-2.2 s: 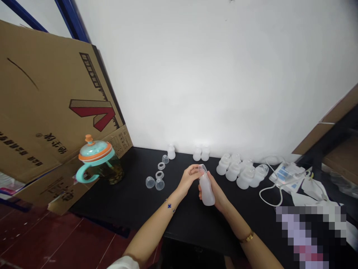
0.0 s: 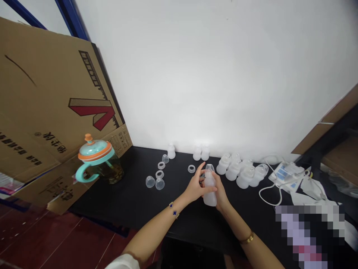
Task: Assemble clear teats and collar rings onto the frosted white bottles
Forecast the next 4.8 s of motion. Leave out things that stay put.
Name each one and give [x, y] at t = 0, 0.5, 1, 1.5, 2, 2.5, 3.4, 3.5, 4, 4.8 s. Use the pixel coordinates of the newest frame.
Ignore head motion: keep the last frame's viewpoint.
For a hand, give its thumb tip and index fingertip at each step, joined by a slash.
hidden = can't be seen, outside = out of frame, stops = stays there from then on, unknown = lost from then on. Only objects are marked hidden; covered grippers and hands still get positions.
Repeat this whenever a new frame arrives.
frosted white bottle with clear cap: [210, 187] [209, 188] [206, 187] [206, 189] [205, 190] [205, 190] [219, 180] [222, 178] [227, 176] [228, 177]
left hand: [215, 190]/[204, 161] [215, 188]/[209, 165] [209, 181]/[203, 163] [210, 184]/[204, 165] [209, 187]/[203, 168] [208, 183]/[203, 166] [211, 182]/[209, 172] [210, 182]/[209, 174] [209, 182]/[210, 177] [208, 182]/[209, 178]
right hand: [212, 171]/[204, 177] [213, 172]/[204, 178] [212, 171]/[201, 171] [208, 173]/[201, 175] [207, 176]/[202, 177] [208, 175]/[202, 175] [222, 169]/[224, 163] [222, 169]/[226, 162] [228, 167]/[236, 161] [228, 169]/[231, 163]

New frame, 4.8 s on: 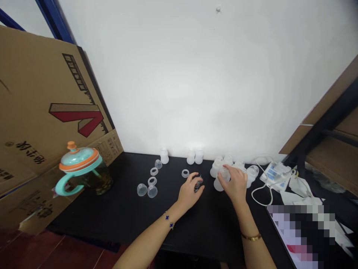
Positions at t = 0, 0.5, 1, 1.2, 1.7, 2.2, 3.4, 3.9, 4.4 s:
white collar ring: [185, 173] [185, 173] [185, 173] [185, 173] [185, 173] hidden [187, 177] [191, 174] [193, 174]
left hand: [202, 186]/[203, 182] [201, 186]/[203, 183] [200, 188]/[202, 185] [199, 188]/[202, 185] [200, 185]/[202, 183] [193, 178]/[195, 177] [187, 180]/[187, 179] [192, 176]/[190, 170] [194, 175]/[192, 170]
right hand: [221, 171]/[223, 166] [223, 170]/[224, 166] [223, 171]/[222, 166] [223, 172]/[221, 166] [222, 172]/[221, 166] [213, 177]/[209, 174] [198, 183]/[196, 183] [198, 182]/[197, 182] [198, 179]/[199, 181]

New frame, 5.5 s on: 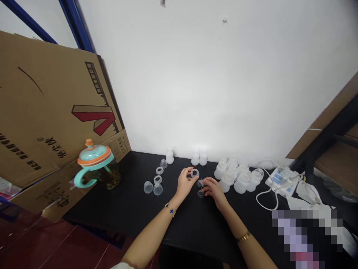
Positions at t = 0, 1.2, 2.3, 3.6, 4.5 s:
white collar ring: [195, 174] [200, 175] [202, 179] stops
left hand: [197, 176]/[194, 168] [201, 178]/[200, 171] [203, 182]/[204, 174] [203, 183]/[203, 174] [204, 185]/[205, 176]

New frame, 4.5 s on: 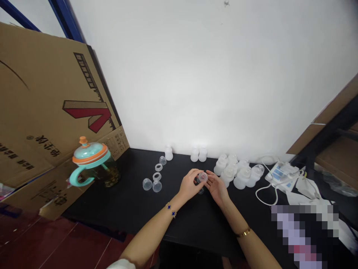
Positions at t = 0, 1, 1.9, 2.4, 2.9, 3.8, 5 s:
right hand: [209, 175]/[208, 172] [208, 176]/[208, 172] [207, 176]/[208, 172] [205, 175]/[206, 172] [206, 175]/[207, 172] [206, 174]/[205, 170] [202, 177]/[201, 173]

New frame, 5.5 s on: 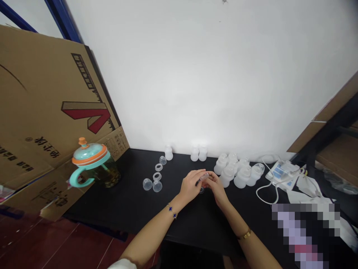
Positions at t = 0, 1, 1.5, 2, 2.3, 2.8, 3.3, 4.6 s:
left hand: [203, 178]/[208, 173] [201, 177]/[203, 173] [200, 176]/[203, 176] [201, 177]/[201, 180] [201, 177]/[202, 179] [201, 178]/[202, 176] [200, 176]/[199, 181] [200, 178]/[199, 181]
right hand: [203, 177]/[204, 175] [203, 176]/[203, 174] [202, 177]/[200, 173] [201, 176]/[200, 176] [202, 176]/[200, 177] [202, 176]/[200, 181] [202, 176]/[202, 182] [203, 177]/[203, 184]

